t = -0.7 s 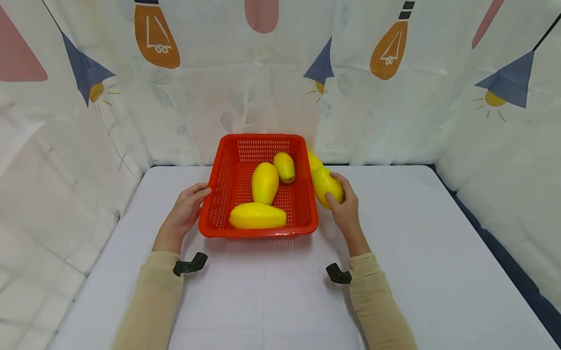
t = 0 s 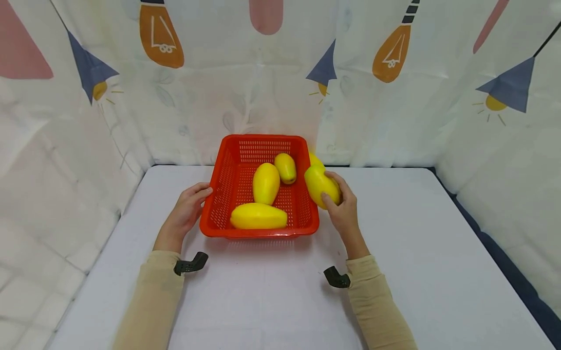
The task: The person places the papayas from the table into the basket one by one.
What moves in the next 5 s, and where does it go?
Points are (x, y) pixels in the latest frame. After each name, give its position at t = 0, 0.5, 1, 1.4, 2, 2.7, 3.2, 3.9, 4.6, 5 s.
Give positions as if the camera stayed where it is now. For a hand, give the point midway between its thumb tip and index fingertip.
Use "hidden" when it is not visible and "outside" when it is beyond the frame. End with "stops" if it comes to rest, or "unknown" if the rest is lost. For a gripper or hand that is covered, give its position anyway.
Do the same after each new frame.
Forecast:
small yellow papaya: (322, 188) (314, 187) (307, 185) (286, 198) stops
right hand: (317, 183) (308, 183) (301, 182) (303, 182) (313, 180) (319, 176) stops

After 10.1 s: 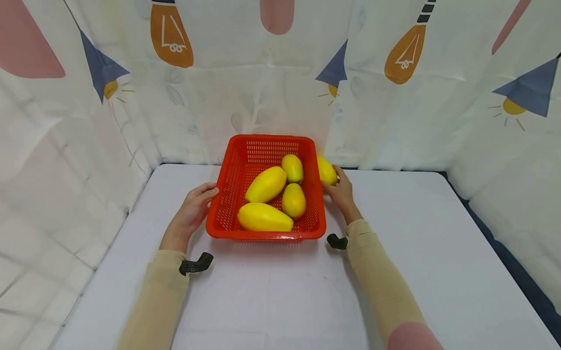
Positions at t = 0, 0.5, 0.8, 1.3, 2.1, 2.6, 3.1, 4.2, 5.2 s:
large yellow papaya: (325, 171) (326, 171) (327, 172) (328, 173) (330, 172) (332, 171) (333, 169) (341, 168) (344, 168)
right hand: (319, 173) (320, 174) (321, 174) (323, 175) (325, 175) (328, 174) (330, 172) (338, 172) (342, 173)

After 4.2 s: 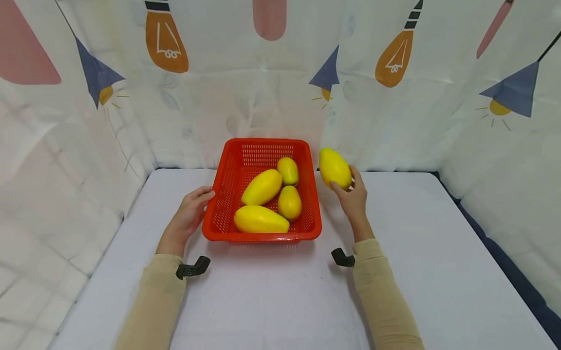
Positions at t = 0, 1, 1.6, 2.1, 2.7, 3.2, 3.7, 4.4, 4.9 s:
large yellow papaya: (335, 169) (338, 169) (340, 168) (339, 166) (339, 165) (338, 164) (336, 164) (327, 165) (321, 169)
right hand: (333, 173) (336, 174) (337, 173) (338, 171) (337, 171) (335, 171) (334, 170) (326, 171) (320, 173)

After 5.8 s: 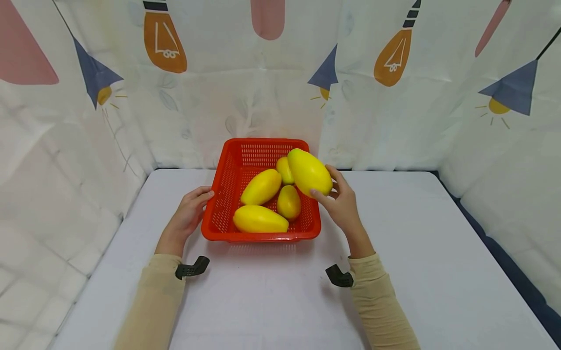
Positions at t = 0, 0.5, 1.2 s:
large yellow papaya: (309, 173) (266, 195) (266, 195)

